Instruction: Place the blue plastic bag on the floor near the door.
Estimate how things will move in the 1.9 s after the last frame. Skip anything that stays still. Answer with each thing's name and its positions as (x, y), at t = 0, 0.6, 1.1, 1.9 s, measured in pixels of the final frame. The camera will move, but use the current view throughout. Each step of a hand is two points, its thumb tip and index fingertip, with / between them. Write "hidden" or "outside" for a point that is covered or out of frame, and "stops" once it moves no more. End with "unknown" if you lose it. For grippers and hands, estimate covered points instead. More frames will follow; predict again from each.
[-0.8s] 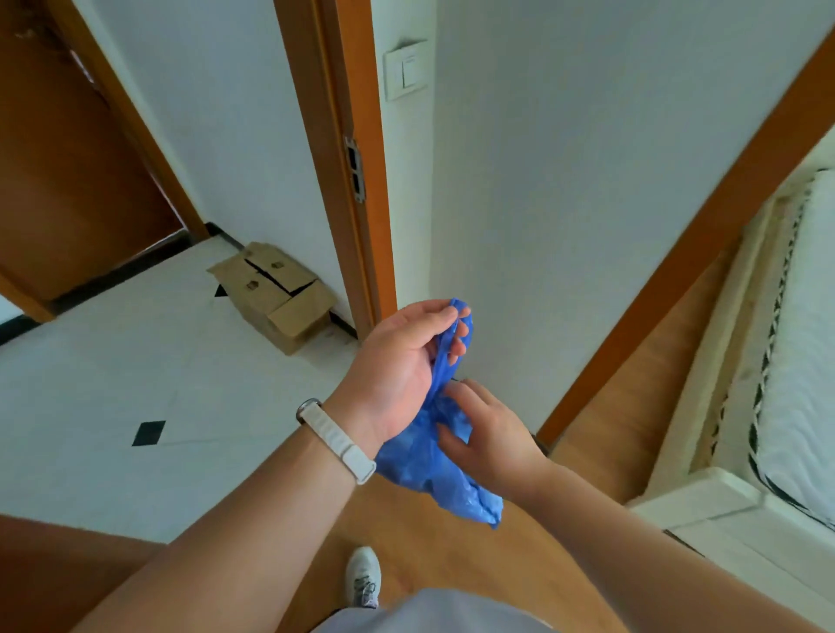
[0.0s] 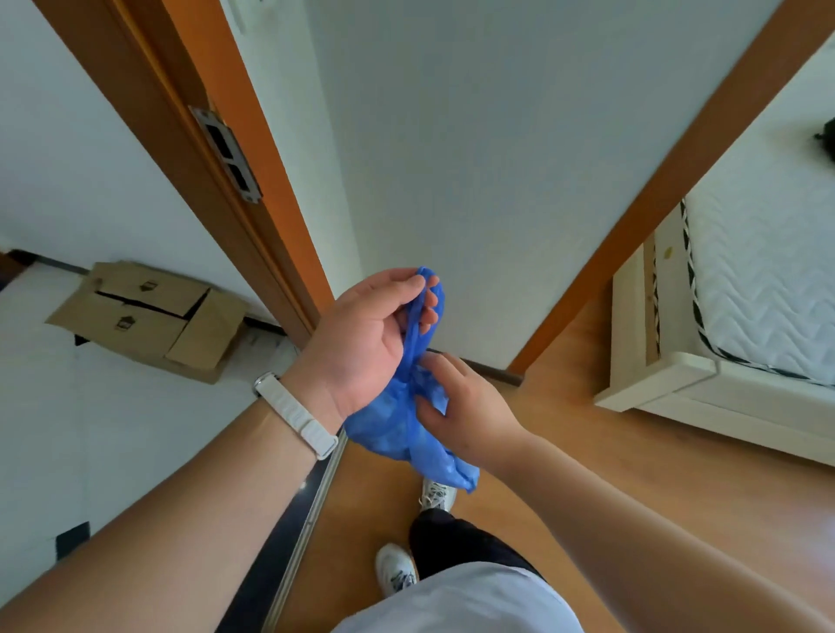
tied blue plastic bag: (404, 407) (426, 299) (415, 329) (418, 351)
left hand: (417, 283)/(431, 281) (437, 255)/(443, 250) (424, 300)/(426, 297) (422, 334)/(422, 333)
right hand: (422, 395)/(415, 359) (435, 328)/(433, 310) (423, 350)/(422, 337) (429, 361)/(432, 351)

